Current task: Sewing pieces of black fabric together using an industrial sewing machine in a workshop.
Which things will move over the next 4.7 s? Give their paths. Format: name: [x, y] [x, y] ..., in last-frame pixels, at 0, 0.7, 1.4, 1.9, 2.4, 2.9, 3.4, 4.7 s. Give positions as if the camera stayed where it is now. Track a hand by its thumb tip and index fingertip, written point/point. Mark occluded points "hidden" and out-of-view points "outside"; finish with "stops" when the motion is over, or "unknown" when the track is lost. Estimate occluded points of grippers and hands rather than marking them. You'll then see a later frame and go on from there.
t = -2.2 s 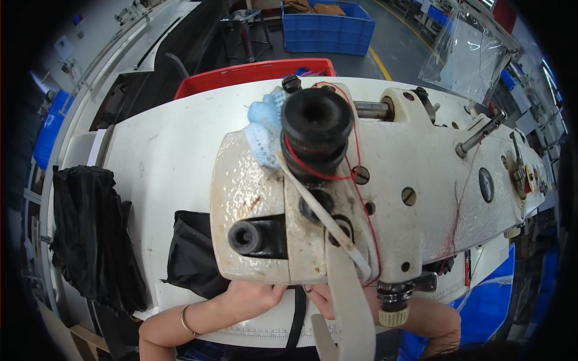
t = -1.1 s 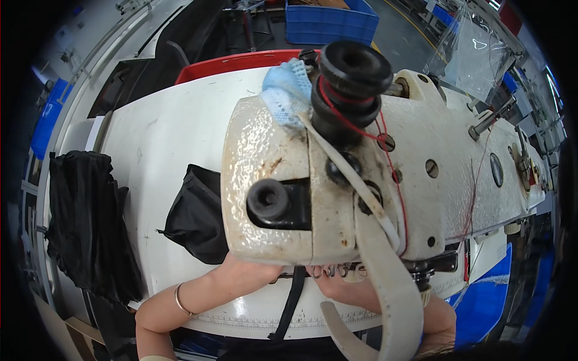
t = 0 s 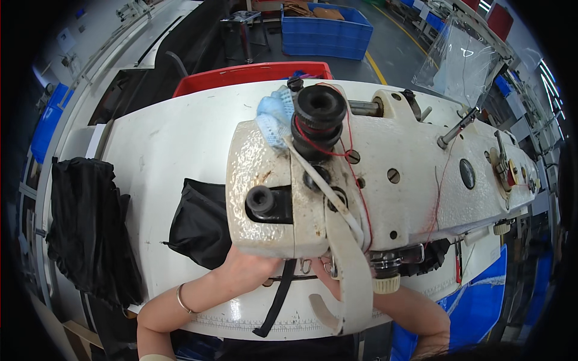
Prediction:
black fabric pouch panel: [204, 224] [218, 258] [197, 274] [193, 266] [254, 273] [252, 274] [253, 271] hidden
narrow black fabric strip: [284, 287] [265, 311] [290, 306] [293, 302] [298, 279] [295, 280] [298, 281] hidden
left hand: [280, 264]/[287, 251] [276, 270]/[287, 254] [273, 285]/[285, 271] [275, 273]/[286, 262] [270, 341]/[273, 333] [273, 332]/[284, 327] [273, 331]/[282, 322] [275, 286]/[289, 272]
right hand: [325, 266]/[314, 257] [299, 279]/[292, 266] [311, 293]/[302, 286] [306, 275]/[306, 267] [313, 328]/[303, 318] [311, 330]/[305, 322] [316, 330]/[309, 320] [312, 286]/[307, 278]

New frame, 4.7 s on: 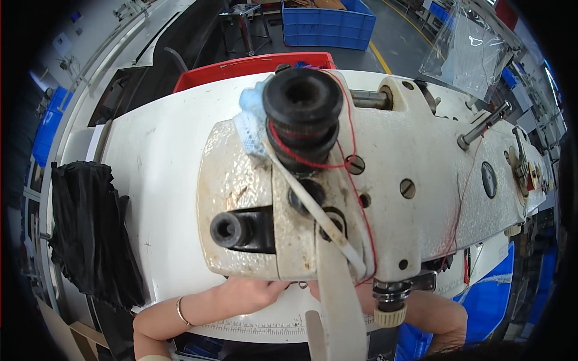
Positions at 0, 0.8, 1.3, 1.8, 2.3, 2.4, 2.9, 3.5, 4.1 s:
black fabric pouch panel: hidden hidden hidden hidden [216, 255] [215, 251] [215, 175] [235, 169] [291, 347]
left hand: [277, 285]/[290, 271] [265, 280]/[281, 268] [263, 278]/[278, 266] [261, 282]/[275, 269] [272, 277]/[289, 266] [274, 278]/[289, 266] [279, 254]/[285, 237] [280, 245]/[283, 231] outside
right hand: [314, 285]/[309, 277] [318, 263]/[309, 257] [312, 273]/[310, 263] [312, 278]/[310, 266] [316, 283]/[308, 267] [317, 281]/[307, 263] [324, 263]/[310, 248] [318, 256]/[315, 243] [315, 356]/[305, 327]

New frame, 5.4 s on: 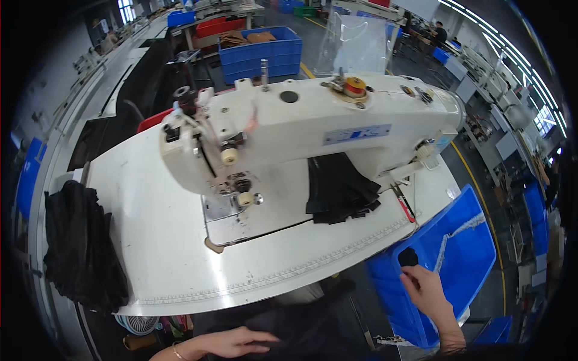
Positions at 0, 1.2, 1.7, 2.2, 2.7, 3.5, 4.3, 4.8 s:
black fabric pouch panel: hidden [62, 212] [143, 247] [160, 263] [185, 260] [199, 248] [186, 227] [186, 227]
left hand: [259, 349]/[271, 342] [84, 271]/[74, 250] [108, 255]/[109, 250] [161, 245]/[160, 230] [198, 212]/[196, 206] [203, 202]/[208, 185] [258, 253]/[268, 232] [304, 172]/[305, 163]
right hand: [397, 284]/[400, 272] [82, 179]/[78, 183] [169, 286]/[163, 276] [204, 341]/[178, 326] [231, 289]/[212, 272] [244, 264]/[236, 254] [301, 148]/[303, 138] [312, 152]/[313, 143]

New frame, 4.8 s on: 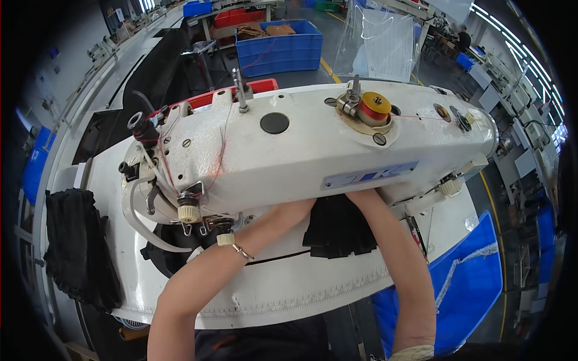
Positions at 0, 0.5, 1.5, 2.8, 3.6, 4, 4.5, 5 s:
narrow black fabric strip: hidden hidden hidden [338, 335] [227, 335] [236, 334] outside [247, 306]
left hand: [315, 190]/[318, 179] [310, 192]/[311, 180] [322, 191]/[320, 184] [333, 281]/[339, 267] [218, 337]/[217, 329] [126, 313]/[123, 305] outside [208, 281]/[209, 265]
right hand: [326, 169]/[328, 159] [323, 176]/[326, 166] [336, 176]/[338, 163] [352, 341]/[336, 318] [236, 338]/[227, 331] [421, 300]/[410, 290] outside [260, 324]/[240, 305]

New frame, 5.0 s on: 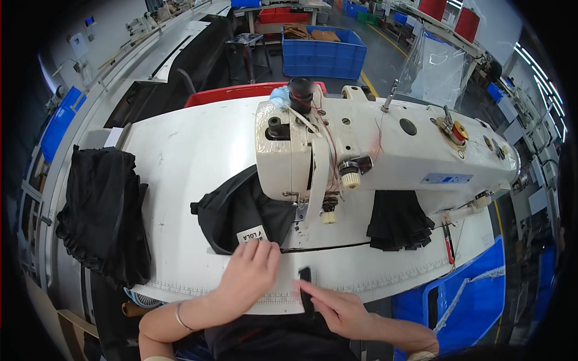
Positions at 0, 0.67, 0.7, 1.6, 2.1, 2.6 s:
black fabric pouch panel: [242, 213] [221, 192] [219, 192] [209, 197] stops
narrow black fabric strip: [306, 289] [307, 275] [306, 274] [297, 290] stops
left hand: [262, 262]/[269, 246] [277, 250]/[286, 236] [277, 250]/[287, 236] [274, 251]/[287, 229] [272, 261]/[285, 241] [271, 265]/[285, 242]
right hand: [314, 308]/[301, 287] [312, 253]/[303, 236] [312, 253]/[304, 237] [302, 273]/[303, 266] [303, 272]/[304, 266] [302, 272]/[299, 263]

